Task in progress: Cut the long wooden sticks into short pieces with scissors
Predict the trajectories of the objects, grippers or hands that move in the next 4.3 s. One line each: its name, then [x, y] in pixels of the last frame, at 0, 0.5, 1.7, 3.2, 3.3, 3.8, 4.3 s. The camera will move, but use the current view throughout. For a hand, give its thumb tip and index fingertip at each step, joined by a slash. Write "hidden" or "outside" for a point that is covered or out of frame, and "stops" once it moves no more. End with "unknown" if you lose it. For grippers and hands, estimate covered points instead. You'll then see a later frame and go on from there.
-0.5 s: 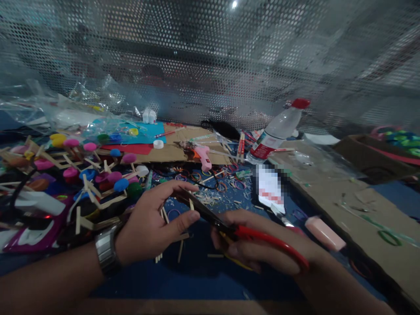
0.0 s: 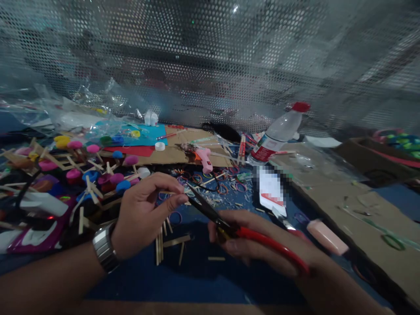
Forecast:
red-handled scissors: [230, 230] [232, 217] [222, 218] [231, 217] [230, 219] [227, 216] [230, 218]
thin wooden stick: [186, 202] [188, 188] [189, 203] hidden hidden hidden hidden
left hand: [186, 194]/[182, 193] [182, 188]/[186, 189] [185, 194]/[186, 195] [195, 222]/[201, 221] [197, 226]/[199, 224] [197, 224]/[196, 224] [197, 223]/[196, 222]
right hand: [222, 247]/[211, 242] [213, 214]/[212, 202] [209, 218]/[207, 209] [213, 210]/[213, 208] [212, 210]/[213, 209] [209, 214]/[208, 204] [211, 217]/[208, 197]

